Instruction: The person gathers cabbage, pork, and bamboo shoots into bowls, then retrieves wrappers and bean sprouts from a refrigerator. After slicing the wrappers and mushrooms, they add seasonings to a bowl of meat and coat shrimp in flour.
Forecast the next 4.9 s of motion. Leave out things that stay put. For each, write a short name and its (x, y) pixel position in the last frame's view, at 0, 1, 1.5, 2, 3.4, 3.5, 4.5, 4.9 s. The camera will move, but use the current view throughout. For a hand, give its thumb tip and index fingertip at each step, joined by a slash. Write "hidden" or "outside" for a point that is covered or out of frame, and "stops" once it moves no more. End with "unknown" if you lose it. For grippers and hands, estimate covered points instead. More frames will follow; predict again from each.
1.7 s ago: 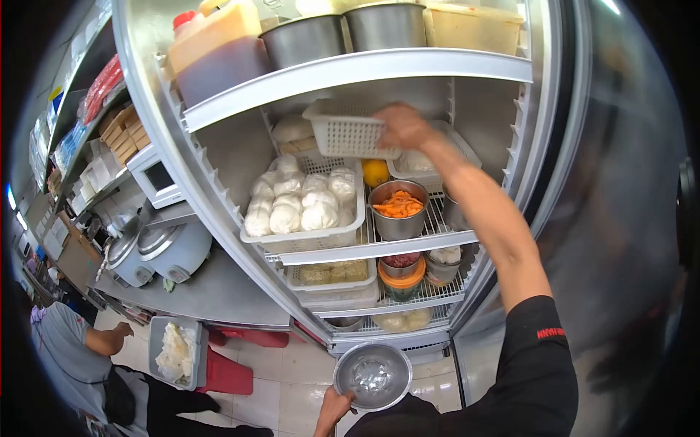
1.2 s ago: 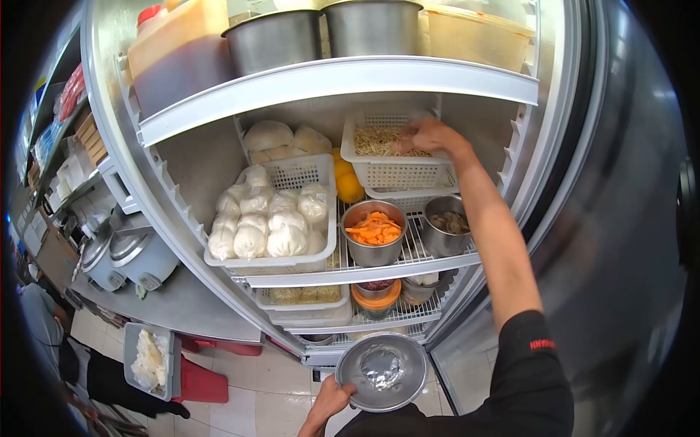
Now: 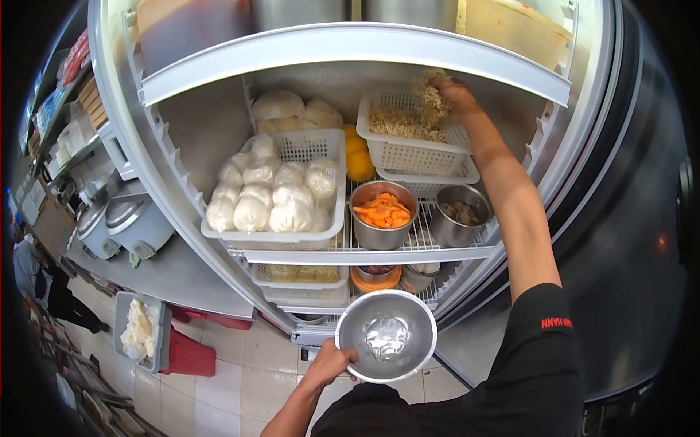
steel mixing bowl: (386, 335) (356, 365) (316, 376) outside outside stops
handful of bean sprouts: (431, 101) (354, 366) (317, 378) outside outside stops
steel refrigerator door: (629, 262) (557, 334) hidden hidden hidden hidden hidden hidden
left hand: (358, 353)/(360, 352) (332, 375)/(337, 368) (306, 405)/(306, 405) outside unknown
right hand: (430, 82)/(436, 86) (537, 415)/(542, 414) (461, 365)/(463, 362) (438, 375)/(441, 370) unknown

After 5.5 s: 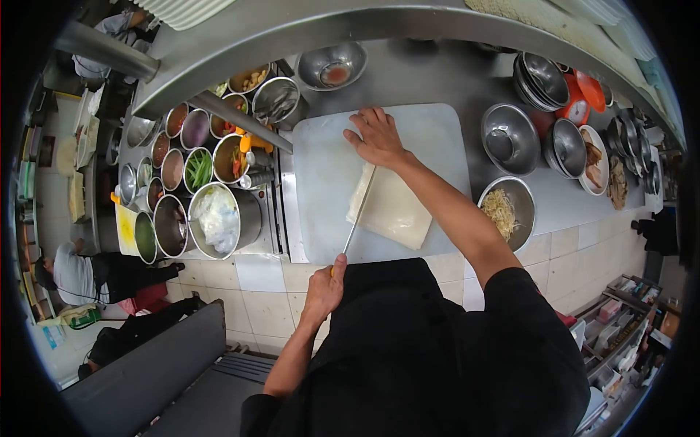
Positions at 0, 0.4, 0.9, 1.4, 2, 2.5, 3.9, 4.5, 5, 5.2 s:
stack of pale wrappers: (392, 205) (392, 205) (392, 205) (392, 205) (392, 205) (392, 205) (368, 194) (349, 182) (429, 171) (504, 134)
yellow-handled chef's knife: (355, 222) (361, 219) (374, 218) (377, 216) (394, 221) (403, 220) (269, 259) (260, 205) stops
left hand: (341, 254)/(338, 280) (348, 252)/(344, 277) (361, 254)/(354, 280) (368, 250)/(360, 277) (386, 257)/(378, 284) (395, 265)/(382, 288) (264, 274)/(254, 278) (345, 195)/(329, 188) (427, 165)/(425, 149) (505, 127)/(499, 120)
right hand: (347, 131)/(354, 117) (351, 132)/(355, 112) (365, 125)/(370, 101) unknown

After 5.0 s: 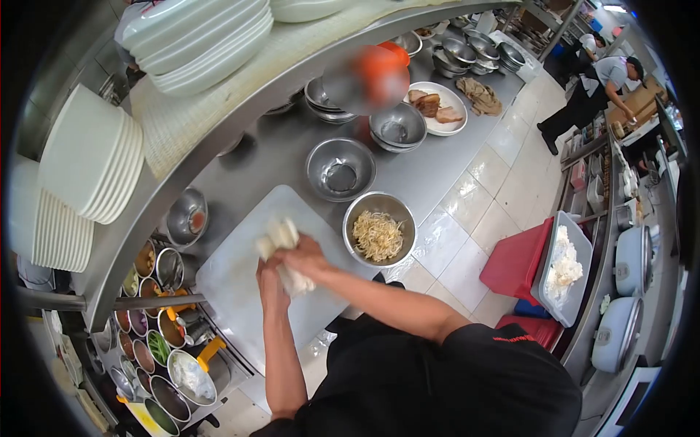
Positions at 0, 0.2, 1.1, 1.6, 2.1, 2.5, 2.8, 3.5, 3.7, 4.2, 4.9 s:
stack of pale wrappers: (284, 253) (317, 177) (337, 168) stops
yellow-handled chef's knife: (211, 350) (211, 350) (211, 350) hidden hidden hidden hidden (235, 313) (261, 302) (273, 278) (278, 287)
brown shiitake mushroom: hidden hidden hidden hidden hidden hidden (144, 404) (293, 287) (297, 289) (291, 307) (290, 310)
left hand: (279, 250)/(276, 237) (313, 173)/(311, 168) (207, 357)/(192, 358) (207, 358)/(197, 349) (210, 370)/(202, 363) (231, 356)/(222, 346) (201, 388)/(199, 385) (222, 370)/(210, 358) (264, 351)/(257, 345) (271, 325)/(280, 339) (279, 327)/(283, 343)
right hand: (276, 250)/(285, 236) (314, 173)/(318, 168) (331, 230)/(329, 206) (162, 380)/(156, 378) (178, 393)/(175, 392) (176, 391)/(177, 391) (153, 402)/(148, 403) (294, 289)/(283, 273) (304, 291)/(296, 273) (299, 309)/(292, 303) (301, 308)/(293, 304)

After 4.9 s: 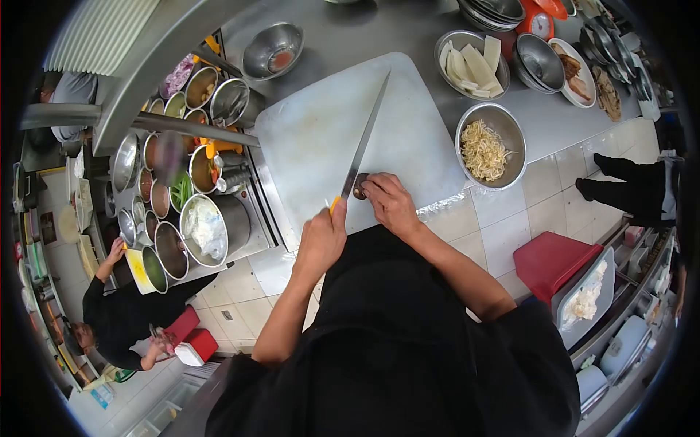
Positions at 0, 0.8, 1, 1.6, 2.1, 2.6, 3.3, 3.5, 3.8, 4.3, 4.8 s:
yellow-handled chef's knife: (359, 155) (367, 149) (369, 154) (374, 151) (378, 153) (373, 155) (390, 178) (336, 187) (322, 206) (402, 191) (334, 174)
brown shiitake mushroom: (361, 186) (365, 185) (364, 185) (365, 179) (363, 171) (354, 180) (341, 183) (340, 187) (340, 175) (450, 153) (476, 152)
left hand: (343, 201)/(335, 222) (353, 196)/(345, 214) (356, 201)/(346, 219) (360, 200)/(350, 216) (364, 200)/(356, 215) (352, 206)/(337, 218) (360, 226)/(344, 227) (316, 235)/(317, 249) (299, 235)/(309, 264) (373, 204)/(368, 237) (304, 205)/(310, 234)
right hand: (373, 189)/(368, 181) (379, 192)/(371, 183) (380, 191)/(372, 183) (382, 192)/(374, 182) (384, 192)/(378, 184) (386, 164)/(388, 157) (348, 170)/(353, 164) (374, 145)/(381, 131) (346, 173)/(361, 151) (454, 135)/(459, 123) (479, 153)/(485, 141)

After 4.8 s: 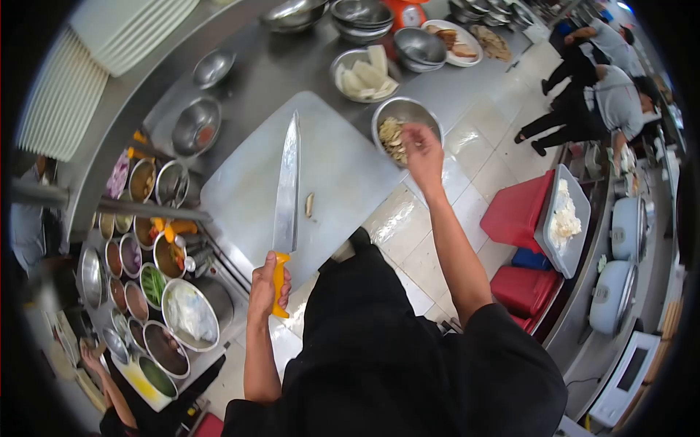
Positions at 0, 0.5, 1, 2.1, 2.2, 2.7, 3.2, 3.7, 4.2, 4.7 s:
steel mixing bowl: (406, 130) (406, 130) (406, 130) (409, 144) (432, 138) (529, 75) (515, 43) stops
handful of bean sprouts: (393, 140) (393, 140) (393, 140) (406, 149) (426, 144) (523, 77) (511, 45) stops
yellow-handled chef's knife: (285, 213) (240, 305) (257, 347) (225, 278) (225, 278) hidden hidden hidden hidden hidden
brown shiitake mushroom: (392, 133) (392, 133) (392, 133) (410, 144) (432, 140) (524, 73) (512, 43) stops
left hand: (271, 249)/(286, 276) (250, 348)/(272, 361) (272, 382)/(295, 398) (210, 159)/(213, 166) (201, 144)/(209, 152) (211, 145)/(201, 138) outside outside outside outside
right hand: (398, 139)/(399, 128) (311, 213)/(297, 204) (315, 217)/(312, 214) (440, 137)/(437, 140) (458, 136)/(455, 140) (535, 89)/(531, 91) (522, 52)/(519, 58) outside outside outside

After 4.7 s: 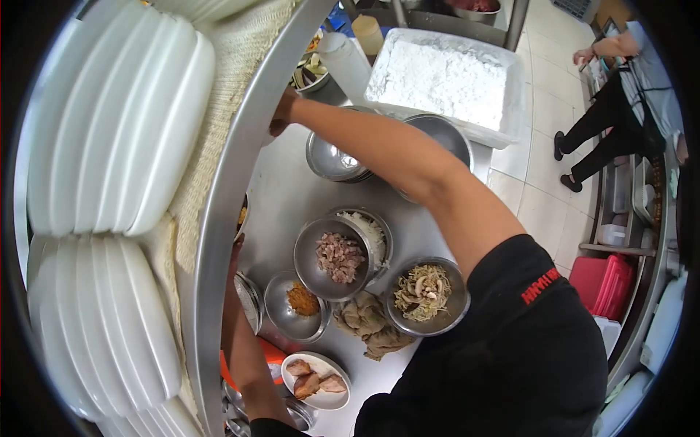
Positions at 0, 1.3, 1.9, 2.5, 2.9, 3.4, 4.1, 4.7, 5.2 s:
white square dish of fried food: (242, 215) (669, 212) hidden hidden hidden hidden hidden hidden hidden
white round tub of fried food: (269, 133) (659, 248) (672, 218) hidden hidden hidden hidden hidden hidden
stacked steel bowls with chopped meat: (340, 255) (340, 255) (340, 255) (340, 255) (340, 255) (313, 240) hidden hidden hidden
left hand: (224, 237)/(229, 227) (651, 201)/(648, 199) (671, 187)/(666, 188) (582, 252)/(576, 260) (344, 356)/(338, 346) (295, 323)/(297, 314) (236, 239)/(237, 233) (250, 403)/(239, 406) unknown
right hand: (258, 118)/(268, 114) (662, 262)/(658, 259) (676, 221)/(669, 219) (591, 232)/(588, 228) (428, 254)/(420, 233) (345, 233)/(340, 229) (259, 148)/(259, 148) (261, 137)/(261, 136) (360, 201)/(352, 197)

